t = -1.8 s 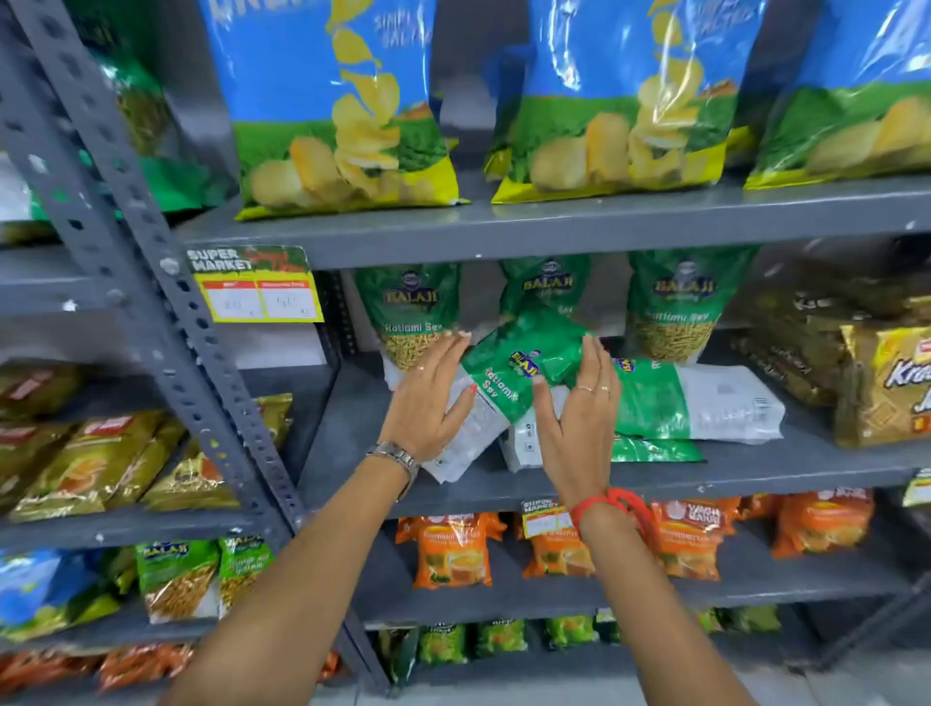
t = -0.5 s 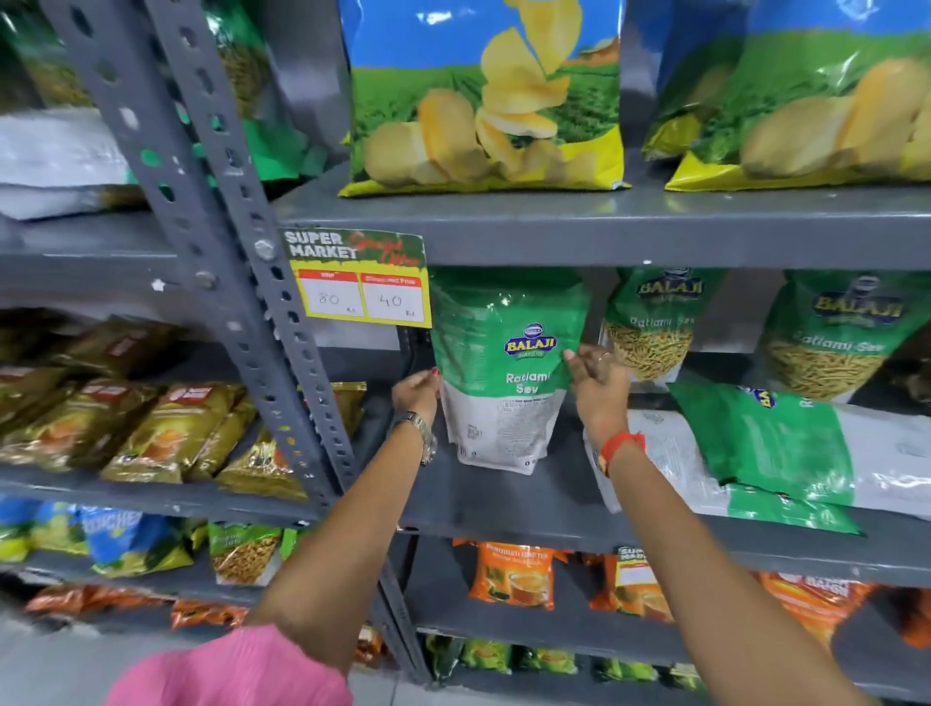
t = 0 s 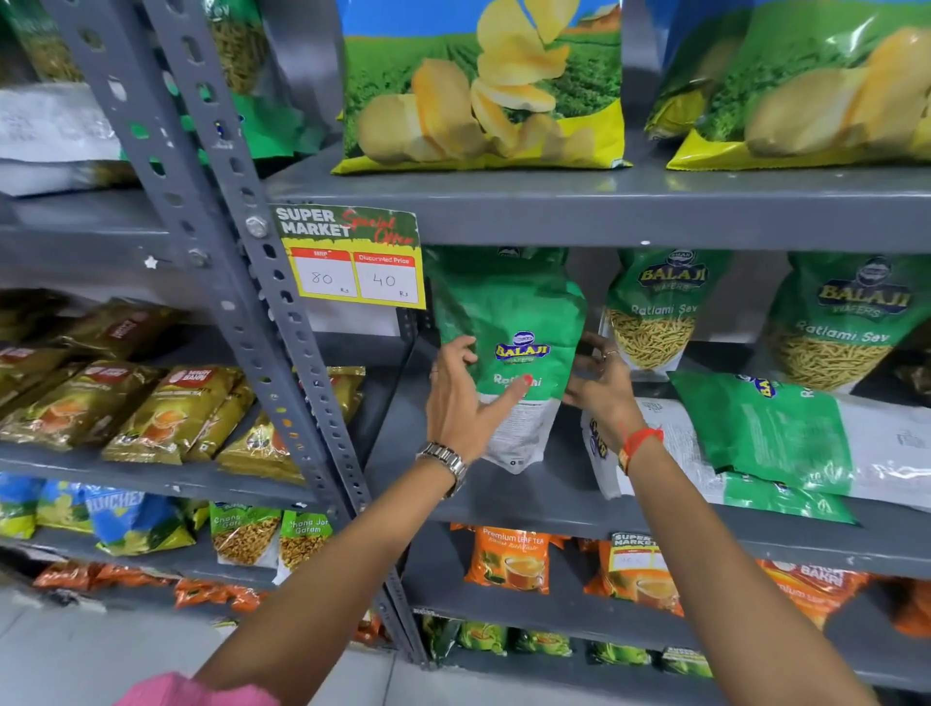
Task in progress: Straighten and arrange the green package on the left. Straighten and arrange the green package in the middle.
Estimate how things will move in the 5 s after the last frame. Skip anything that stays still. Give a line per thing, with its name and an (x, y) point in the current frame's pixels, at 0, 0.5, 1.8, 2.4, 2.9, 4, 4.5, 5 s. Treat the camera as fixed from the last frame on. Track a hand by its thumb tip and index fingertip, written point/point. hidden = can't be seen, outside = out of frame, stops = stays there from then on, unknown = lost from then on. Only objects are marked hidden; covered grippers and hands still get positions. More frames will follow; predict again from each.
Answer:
green Balaji Ratlami Sev pouch: (509, 367) (502, 382) (495, 370) (492, 391) stops
green Balaji Ratlami Sev pouch: (706, 469) (706, 469) (706, 469) (706, 469) (700, 463) (637, 487) (642, 462) (665, 391)
left hand: (531, 381)/(477, 346) (502, 391)/(474, 350) (430, 370)/(434, 375) (457, 438)/(450, 442) (673, 422)/(662, 402) (687, 433)/(619, 436) (684, 413)/(582, 403) (676, 392)/(599, 373)
right hand: (554, 376)/(569, 337) (542, 370)/(564, 347) (553, 376)/(539, 362) (638, 456)/(644, 437) (735, 519)/(716, 517) (698, 477)/(691, 491) (699, 448)/(684, 453) (711, 389)/(717, 348)

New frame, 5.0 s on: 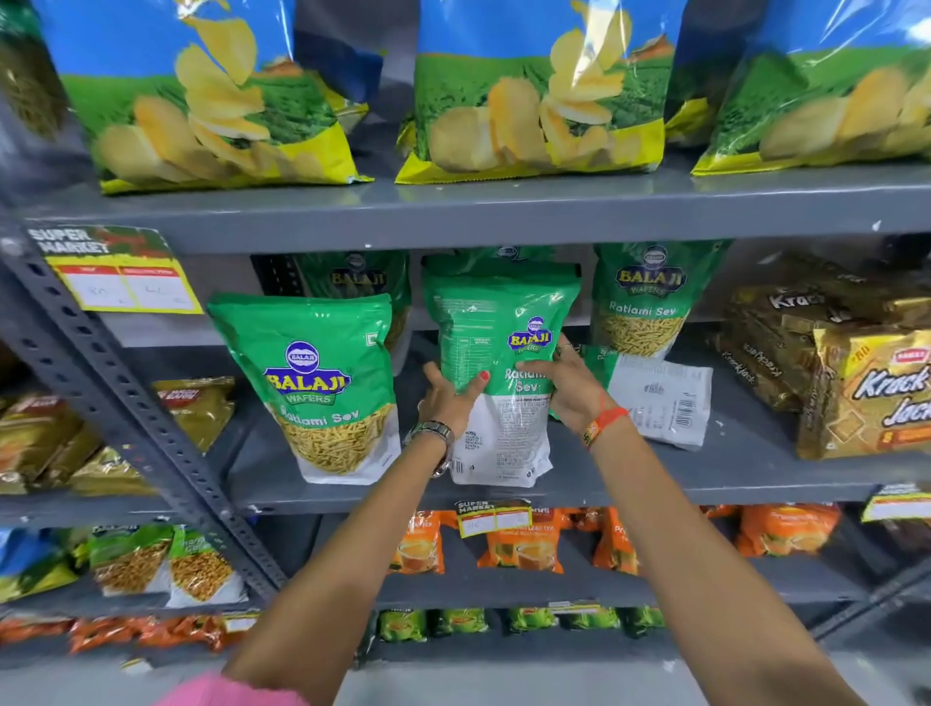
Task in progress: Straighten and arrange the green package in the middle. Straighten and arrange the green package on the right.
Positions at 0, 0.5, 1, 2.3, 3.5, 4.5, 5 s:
green Balaji Ratlami Sev pouch: (499, 371) (504, 353) (517, 361) (484, 341) (506, 392) stops
green Balaji Ratlami Sev pouch: (628, 390) (628, 390) (628, 390) (628, 390) (628, 390) (625, 400) (654, 397)
left hand: (486, 370)/(432, 360) (463, 359)/(433, 342) (538, 410)/(503, 368) (434, 338)/(455, 332) (437, 408)/(426, 410) (578, 419)/(574, 426) (596, 402)/(590, 404)
right hand: (503, 364)/(526, 330) (517, 355)/(529, 338) (537, 380)/(535, 366) (536, 330)/(535, 333) (582, 411)/(578, 389) (606, 357)/(614, 358) unknown

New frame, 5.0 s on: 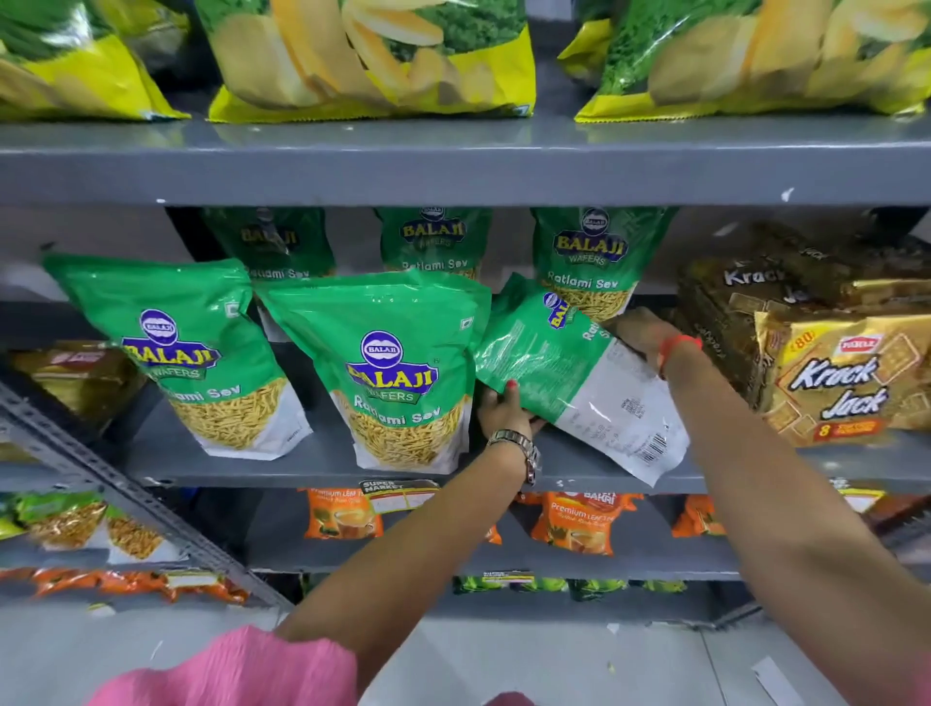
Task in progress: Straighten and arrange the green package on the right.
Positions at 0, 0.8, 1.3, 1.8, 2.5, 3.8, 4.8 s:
green Balaji Ratlami Sev pouch: (387, 371) (387, 371) (387, 371) (387, 371) (387, 371) (387, 371) (401, 354)
green Balaji Ratlami Sev pouch: (577, 378) (597, 318) (602, 327) (584, 322) (608, 327) (627, 355) (627, 355)
left hand: (514, 382)/(513, 383) (544, 279)/(527, 274) (665, 379)/(591, 328) (539, 336)/(535, 302) (556, 292)/(561, 312) (463, 423)/(460, 357) (415, 411)/(343, 351)

